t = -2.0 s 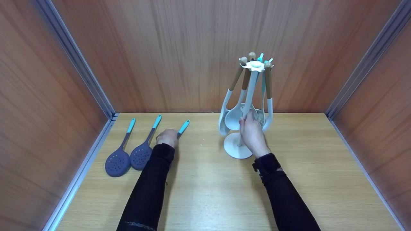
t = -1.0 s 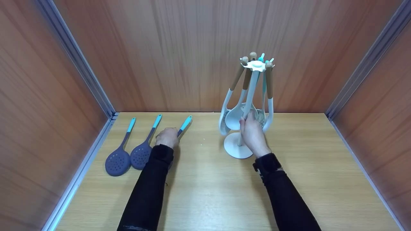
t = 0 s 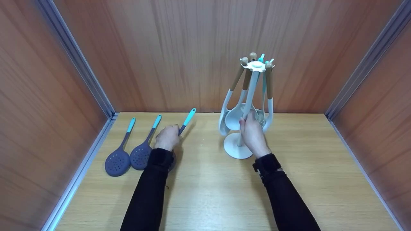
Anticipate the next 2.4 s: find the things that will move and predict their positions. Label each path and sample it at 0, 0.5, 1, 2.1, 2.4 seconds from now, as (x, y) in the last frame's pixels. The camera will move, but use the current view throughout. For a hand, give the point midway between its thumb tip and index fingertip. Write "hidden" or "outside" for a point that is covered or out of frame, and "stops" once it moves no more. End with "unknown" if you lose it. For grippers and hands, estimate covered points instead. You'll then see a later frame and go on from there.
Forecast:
dark slotted skimmer with turquoise handle: (179, 134) (183, 132) (186, 128) (192, 121) (194, 119)
left hand: (175, 135) (180, 134) (183, 130) (190, 121) (192, 120)

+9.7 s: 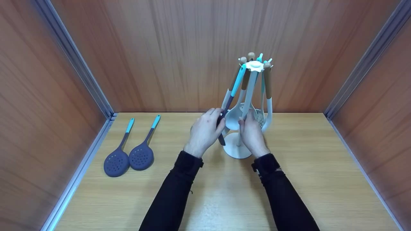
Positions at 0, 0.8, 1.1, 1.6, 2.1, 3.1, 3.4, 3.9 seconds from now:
left hand: (221, 116) (219, 116) (216, 117) (209, 118) (199, 117) (176, 118) (171, 119) (163, 122)

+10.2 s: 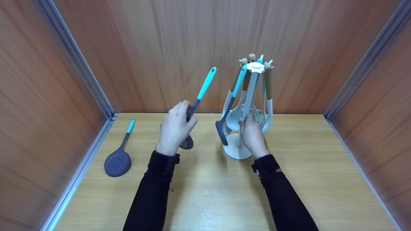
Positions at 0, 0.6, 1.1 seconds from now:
dark slotted skimmer with turquoise handle: (193, 110) (201, 109) (207, 110)
left hand: (188, 113) (196, 112) (203, 113)

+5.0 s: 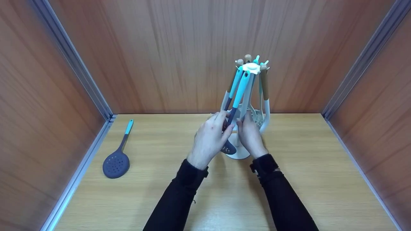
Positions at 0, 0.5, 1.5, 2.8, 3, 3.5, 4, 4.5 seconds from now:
left hand: (229, 121) (232, 120) (232, 122) (203, 122) (196, 122) (183, 123) (172, 126) (160, 130)
right hand: (238, 115) (237, 115) (238, 116) (239, 127) (239, 129) (236, 135) (231, 144) (225, 154)

